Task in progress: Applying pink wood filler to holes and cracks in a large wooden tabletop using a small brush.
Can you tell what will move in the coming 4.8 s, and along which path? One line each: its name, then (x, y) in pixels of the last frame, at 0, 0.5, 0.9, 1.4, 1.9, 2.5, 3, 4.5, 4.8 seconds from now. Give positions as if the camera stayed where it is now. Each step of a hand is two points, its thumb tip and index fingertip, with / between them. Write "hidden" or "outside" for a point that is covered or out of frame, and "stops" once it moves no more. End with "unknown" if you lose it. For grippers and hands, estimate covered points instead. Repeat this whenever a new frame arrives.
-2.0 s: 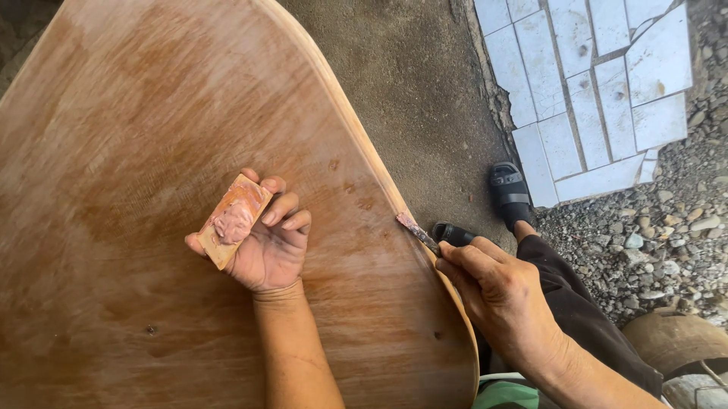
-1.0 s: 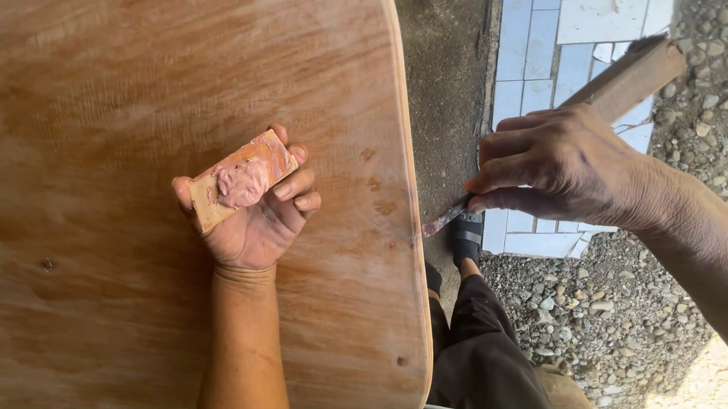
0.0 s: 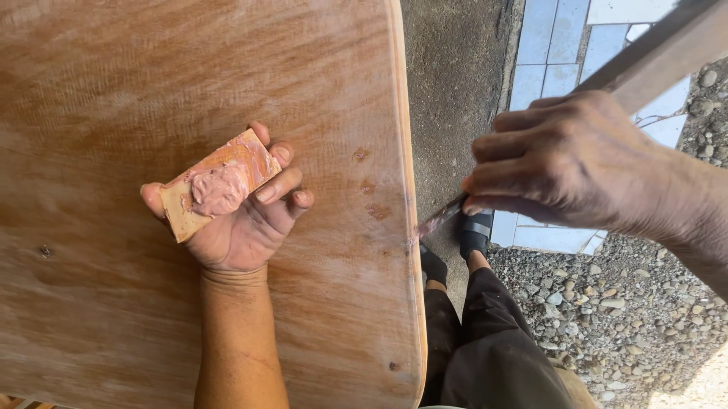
small wooden palette with pink filler: (220, 185) (207, 187) (200, 190) (209, 189) (206, 183) (218, 175) (208, 173) (191, 230) (176, 242)
narrow metal blade tool with long wooden handle: (574, 108) (473, 312) (467, 316) (465, 318) (453, 307) (456, 334) (467, 333) (494, 319) (492, 315)
left hand: (139, 190)/(255, 148) (134, 198)/(240, 149) (126, 207)/(232, 153) (136, 206)/(240, 152) (135, 200)/(236, 149) (148, 183)/(252, 136) (131, 186)/(242, 134) (110, 264)/(225, 185) (92, 280)/(210, 196)
right hand: (479, 213)/(484, 194) (451, 279)/(453, 286) (441, 269)/(436, 277) (432, 269)/(428, 275) (434, 280)/(434, 292) (425, 269)/(432, 279) (435, 267)/(440, 279) (457, 266)/(449, 280) (450, 265)/(442, 280)

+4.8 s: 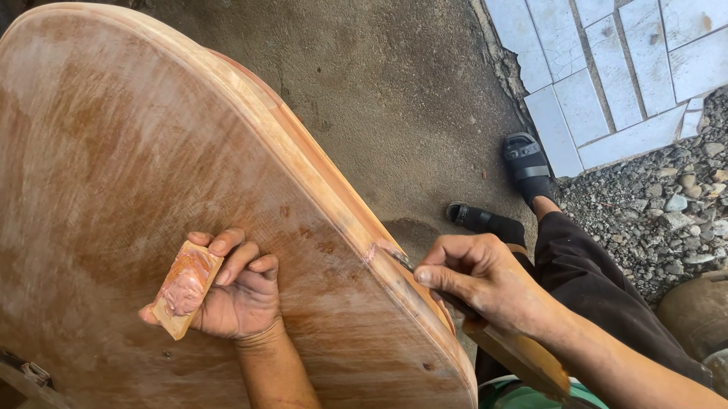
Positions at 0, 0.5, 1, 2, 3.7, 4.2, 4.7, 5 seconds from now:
small wooden palette with pink filler: (187, 289) (187, 294) (194, 297) (185, 299) outside outside outside outside
narrow metal blade tool with long wooden handle: (478, 323) (486, 328) (468, 325) (459, 229) hidden outside outside outside
left hand: (139, 321)/(201, 252) (138, 329)/(200, 253) (146, 330)/(204, 255) (152, 327)/(197, 276) outside outside outside outside
right hand: (421, 277)/(421, 292) (423, 285)/(429, 305) (421, 291)/(420, 300) (442, 234)/(441, 234) unknown

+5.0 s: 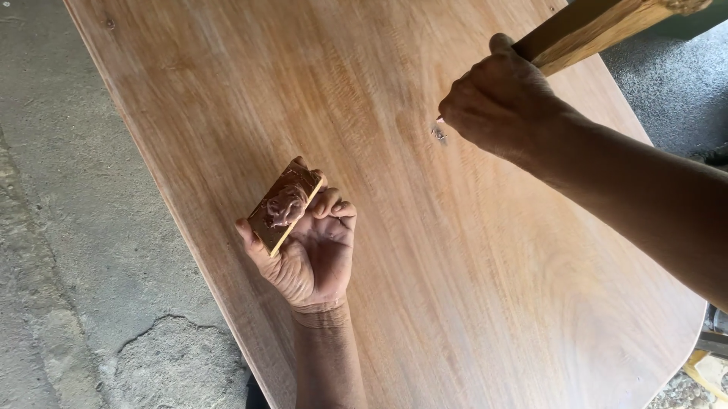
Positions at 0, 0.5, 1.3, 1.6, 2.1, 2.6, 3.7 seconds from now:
narrow metal blade tool with long wooden handle: (557, 45) (553, 52) (561, 52) (561, 58) (570, 47) (573, 48) (574, 54)
right hand: (499, 109)/(507, 125) (497, 121)/(502, 133) (500, 106)/(516, 126) (500, 98)/(514, 121) (508, 99)/(522, 122) (518, 116)/(535, 124) (509, 95)/(524, 118)

